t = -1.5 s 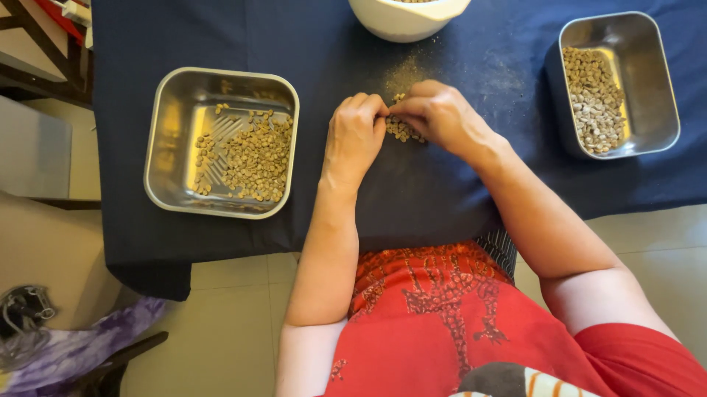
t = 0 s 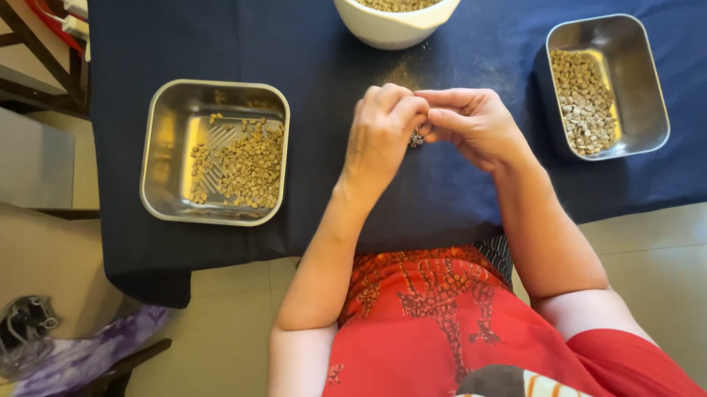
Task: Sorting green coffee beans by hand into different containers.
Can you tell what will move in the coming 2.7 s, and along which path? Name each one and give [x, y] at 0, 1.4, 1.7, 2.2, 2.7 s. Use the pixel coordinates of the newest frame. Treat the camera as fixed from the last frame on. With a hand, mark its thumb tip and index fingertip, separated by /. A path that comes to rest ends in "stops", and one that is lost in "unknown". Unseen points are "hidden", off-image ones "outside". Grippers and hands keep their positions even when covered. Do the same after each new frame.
small pile of green coffee beans: [414, 137] [410, 117] [405, 120] [407, 126] [407, 126]
single green coffee bean: hidden [429, 133] [429, 133] [429, 136] [553, 83]
left hand: [429, 118]/[424, 115] [410, 139]/[406, 149] [389, 121]/[396, 130] [376, 114]/[384, 116] [393, 113]/[403, 120]
right hand: [427, 115]/[418, 97] [447, 134]/[444, 128] [429, 129]/[429, 120] [427, 130]/[429, 125] [554, 80]/[563, 72]

